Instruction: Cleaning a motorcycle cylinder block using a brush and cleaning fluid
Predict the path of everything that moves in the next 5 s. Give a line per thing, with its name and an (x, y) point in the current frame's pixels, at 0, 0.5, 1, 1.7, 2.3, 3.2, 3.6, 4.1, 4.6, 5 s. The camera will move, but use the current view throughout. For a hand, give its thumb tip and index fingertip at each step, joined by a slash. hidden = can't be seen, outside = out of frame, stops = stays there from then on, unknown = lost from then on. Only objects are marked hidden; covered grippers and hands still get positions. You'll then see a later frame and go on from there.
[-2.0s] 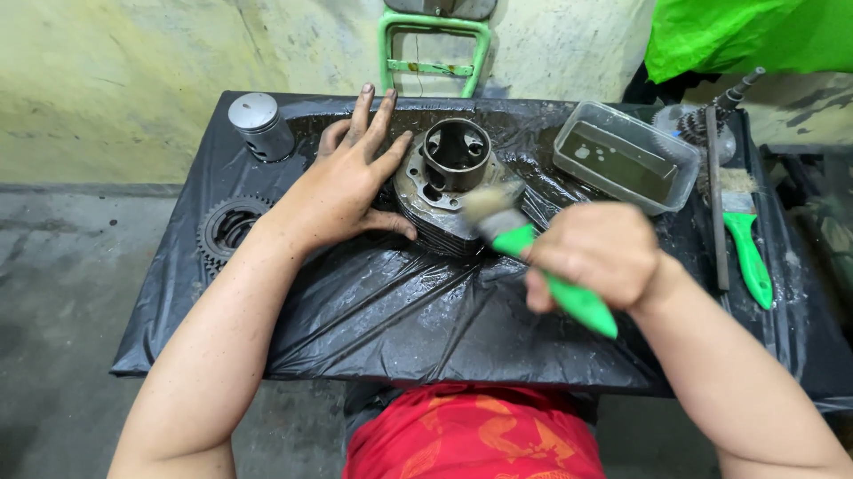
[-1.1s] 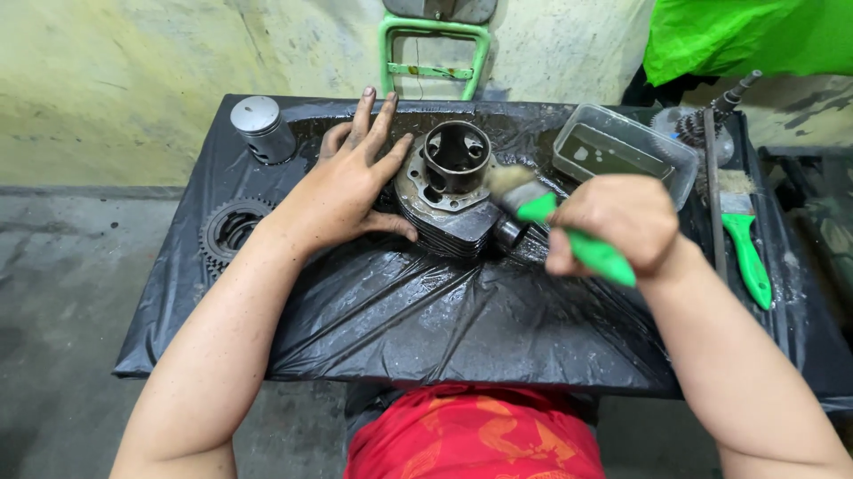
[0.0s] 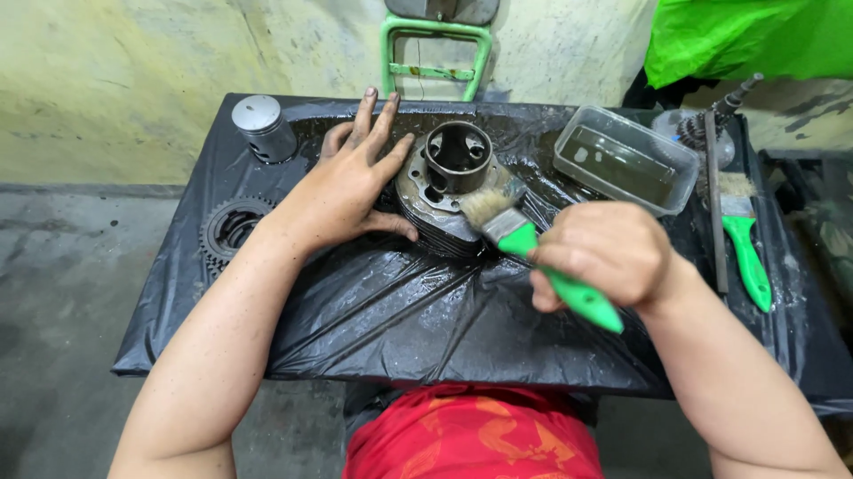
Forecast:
green-handled paintbrush: (536, 257) (541, 251) (555, 234) (545, 230) (496, 285) (487, 262) (585, 179) (510, 275) (552, 244) (560, 233)
right hand: (524, 287)/(538, 254) (530, 274)/(536, 251) (551, 247)/(551, 235) (523, 255)/(546, 235) (491, 313)/(497, 288) (484, 299)/(482, 262) (600, 169)/(588, 168) (505, 304)/(509, 272) (544, 262)/(549, 240) (562, 232)/(556, 231)

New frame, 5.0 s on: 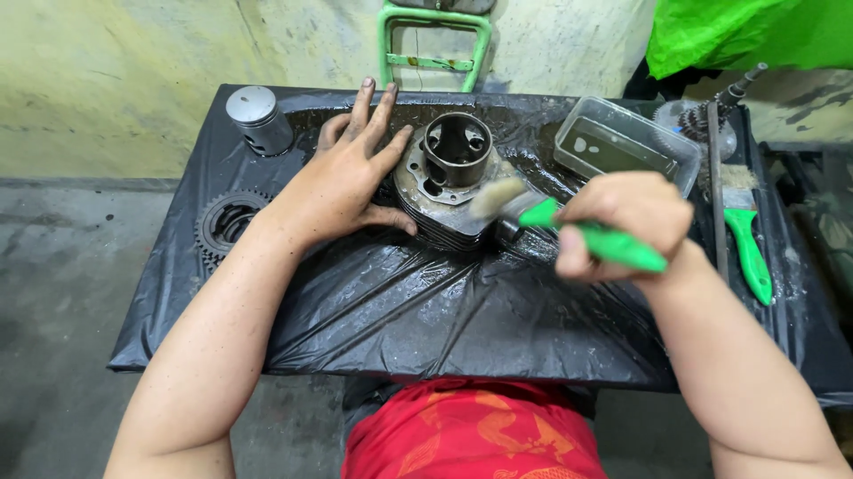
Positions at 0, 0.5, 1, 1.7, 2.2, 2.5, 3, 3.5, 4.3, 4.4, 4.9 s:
green-handled paintbrush: (561, 225) (551, 249) (588, 215) (541, 246) (483, 249) (494, 241) (549, 217) (544, 240) (579, 194) (578, 189) (571, 211)
right hand: (564, 224)/(557, 223) (546, 272)/(546, 251) (589, 209)/(593, 219) (543, 260)/(539, 247) (486, 277)/(474, 244) (501, 255)/(486, 239) (549, 220)/(539, 214) (542, 250)/(543, 240) (578, 190)/(572, 183) (579, 184)/(573, 179) (565, 210)/(566, 205)

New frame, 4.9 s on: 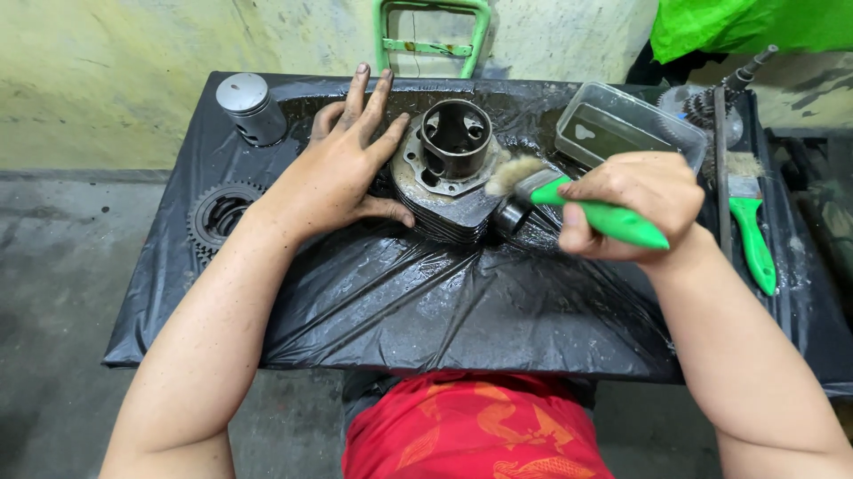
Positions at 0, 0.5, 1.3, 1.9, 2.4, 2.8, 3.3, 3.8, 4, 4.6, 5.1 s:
green-handled paintbrush: (572, 202) (548, 251) (479, 312) (484, 313) (512, 303) (548, 285) (588, 169) (555, 229) (498, 264) (576, 159) (576, 194)
right hand: (567, 201)/(567, 196) (532, 286)/(538, 246) (465, 338)/(474, 315) (470, 339)/(483, 312) (494, 318)/(509, 300) (533, 305)/(536, 276) (590, 161)/(594, 159) (549, 233)/(552, 221) (493, 291)/(495, 263) (575, 159)/(583, 146) (574, 192)/(579, 188)

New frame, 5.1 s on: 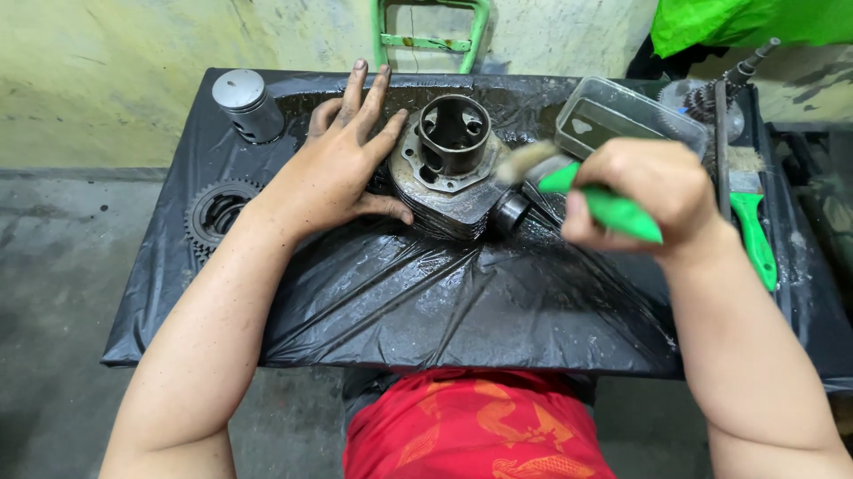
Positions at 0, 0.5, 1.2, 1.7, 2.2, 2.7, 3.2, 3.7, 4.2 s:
green-handled paintbrush: (576, 190) (594, 200) (593, 211) (575, 228) (540, 246) (508, 261) (488, 270) (464, 248) (502, 253)
left hand: (411, 226)/(402, 112) (411, 225)/(402, 110) (411, 225)/(402, 110) (413, 225)/(402, 111) (411, 225)/(400, 112) (410, 226)/(401, 112) (406, 218)/(404, 113) (365, 199)/(400, 113) (409, 222)/(402, 111)
right hand: (574, 188)/(578, 185) (584, 187)/(593, 193) (582, 212)/(589, 204) (558, 249)/(572, 230) (522, 271)/(535, 247) (498, 282)/(509, 257) (483, 298)/(485, 270) (462, 275)/(462, 244) (496, 270)/(497, 248)

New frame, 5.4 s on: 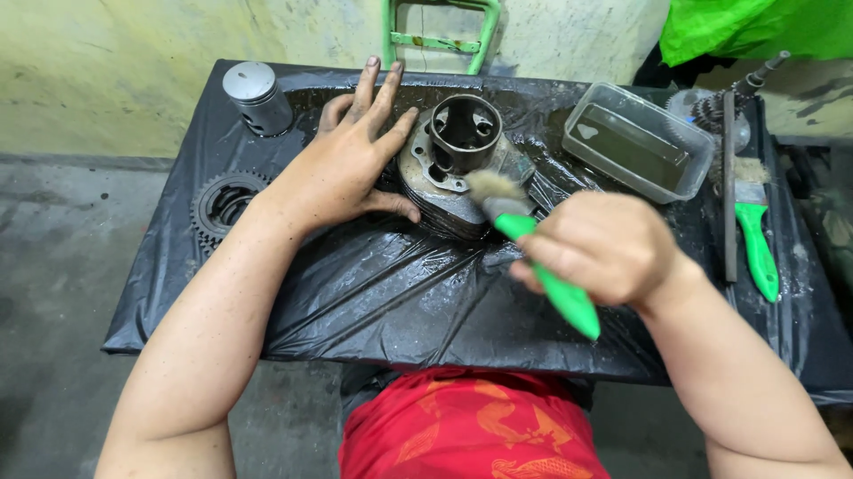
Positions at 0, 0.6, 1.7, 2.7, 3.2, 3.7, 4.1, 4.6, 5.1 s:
green-handled paintbrush: (530, 247) (463, 229) (591, 163) (500, 266) (587, 187) (508, 272) (569, 223) (511, 309) (497, 300)
left hand: (419, 224)/(412, 111) (417, 223)/(411, 110) (418, 223)/(413, 110) (418, 223)/(412, 108) (418, 223)/(412, 108) (418, 222)/(412, 108) (418, 222)/(413, 108) (400, 220)/(401, 100) (400, 210)/(396, 96)
right hand: (513, 268)/(524, 242) (459, 252)/(457, 224) (590, 162)/(598, 157) (494, 284)/(496, 263) (583, 185)/(591, 178) (499, 295)/(508, 271) (551, 231)/(564, 222) (501, 323)/(511, 312) (481, 307)/(499, 298)

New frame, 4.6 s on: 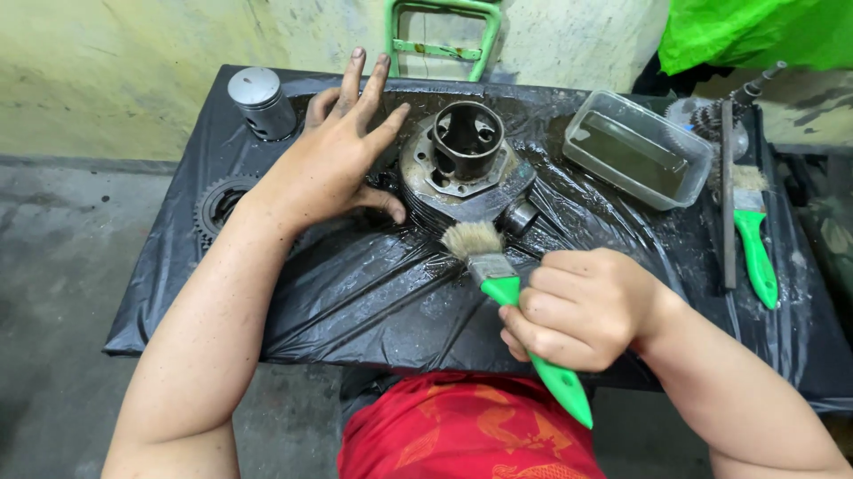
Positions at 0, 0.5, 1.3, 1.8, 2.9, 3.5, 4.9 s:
green-handled paintbrush: (513, 314) (499, 305) (450, 277) (451, 277) (450, 288) (450, 283) (498, 262)
left hand: (402, 224)/(404, 106) (402, 215)/(399, 101) (405, 151)/(398, 75) (408, 154)/(401, 77) (410, 160)/(403, 78) stops
right hand: (503, 328)/(513, 316) (483, 312)/(500, 303) (440, 298)/(446, 276) (441, 301)/(445, 273) (445, 314)/(444, 286) (445, 310)/(442, 279) (490, 298)/(479, 258)

